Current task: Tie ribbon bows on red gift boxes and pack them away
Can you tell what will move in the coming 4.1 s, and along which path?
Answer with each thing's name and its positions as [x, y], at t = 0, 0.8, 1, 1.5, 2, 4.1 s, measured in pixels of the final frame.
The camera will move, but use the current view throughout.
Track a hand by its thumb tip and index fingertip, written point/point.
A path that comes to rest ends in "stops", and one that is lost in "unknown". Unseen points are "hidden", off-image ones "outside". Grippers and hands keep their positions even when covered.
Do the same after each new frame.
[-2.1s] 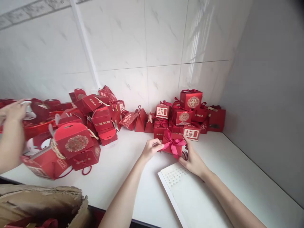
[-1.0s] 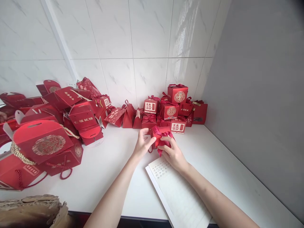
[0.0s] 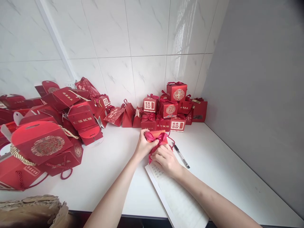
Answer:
left hand: [157, 140]/[149, 132] [155, 138]/[148, 131] [155, 138]/[149, 132] [155, 138]/[148, 132] [155, 138]/[148, 131] [154, 134]/[149, 142]
right hand: [153, 155]/[153, 160] [166, 143]/[169, 149] [163, 143]/[171, 150] [165, 148]/[172, 150] [167, 150]/[177, 151] [171, 137]/[172, 135]

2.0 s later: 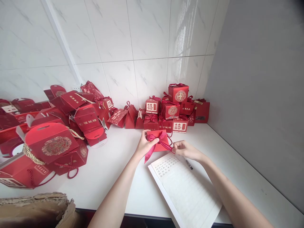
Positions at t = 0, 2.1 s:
red gift box with pink ribbon bow: [158, 141] [164, 142]
left hand: [158, 138]/[151, 132] [157, 135]/[151, 143]
right hand: [170, 151]/[180, 152] [174, 137]/[174, 136]

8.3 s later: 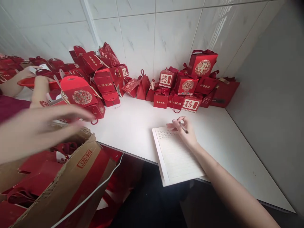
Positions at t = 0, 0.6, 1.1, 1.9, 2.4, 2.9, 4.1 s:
clear pen with black cap: [182, 127] [188, 127] [187, 126] [187, 125] [187, 126] [187, 124] [185, 133]
white lined notebook: [177, 154] [175, 158] [175, 161] [175, 156] [175, 155] [175, 153] [171, 147]
right hand: [175, 119]/[180, 121] [174, 122]/[175, 131] [170, 129]/[176, 135] [171, 130]/[175, 136] [171, 131]/[174, 137] [173, 129]/[179, 135] [191, 122]/[187, 116]

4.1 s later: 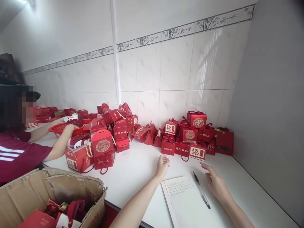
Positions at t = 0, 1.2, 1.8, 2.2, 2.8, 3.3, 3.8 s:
red gift box with gold emblem and ribbon: [168, 145] [170, 149] [172, 151] [174, 153] [183, 160] [186, 155] [182, 158]
left hand: [168, 161]/[168, 156] [163, 143]/[158, 140] [165, 148]/[161, 144] [167, 148]/[166, 146] [176, 156]/[175, 157] [179, 156]/[178, 154] [177, 154]/[177, 148]
right hand: [206, 174]/[200, 166] [202, 168]/[199, 168] [201, 168]/[197, 169] [187, 161]/[186, 155] [185, 165]/[193, 151] [187, 164]/[195, 148] [190, 168]/[189, 150]

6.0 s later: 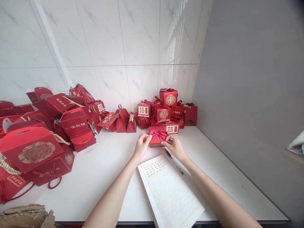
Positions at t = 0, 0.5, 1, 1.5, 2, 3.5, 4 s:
red gift box with gold emblem and ribbon: [157, 137] [157, 138] [155, 141] [154, 141] [141, 128] [159, 193] [159, 202]
left hand: [151, 136]/[151, 140] [151, 136]/[150, 140] [125, 130]/[126, 135] [121, 127]/[120, 132] [103, 101]/[102, 104] [109, 181]/[103, 180] [105, 185]/[93, 202]
right hand: [161, 141]/[167, 143] [164, 138]/[170, 143] [184, 132]/[186, 134] [186, 131]/[187, 131] [178, 99]/[180, 98] [219, 168]/[222, 165] [261, 208]/outside

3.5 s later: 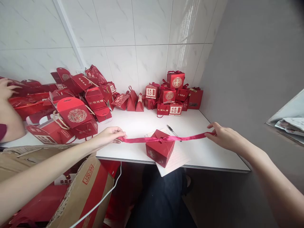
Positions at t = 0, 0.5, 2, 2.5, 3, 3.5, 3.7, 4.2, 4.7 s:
red gift box with gold emblem and ribbon: [160, 148] [160, 148] [161, 147] [165, 145] [168, 144] [167, 144] [168, 144] [164, 149] [162, 150]
left hand: [127, 134]/[123, 135] [125, 136]/[119, 142] [149, 142]/[136, 146] [143, 150]/[138, 155] [141, 157]/[136, 162] [142, 158]/[136, 162] [141, 157]/[136, 162] [137, 143]/[138, 142] [157, 146]/[149, 151]
right hand: [207, 135]/[210, 133] [223, 149]/[226, 165] [221, 107]/[224, 115] [195, 171]/[197, 179] outside outside [144, 201]/[147, 183] [160, 213]/[155, 198] [168, 137]/[169, 139]

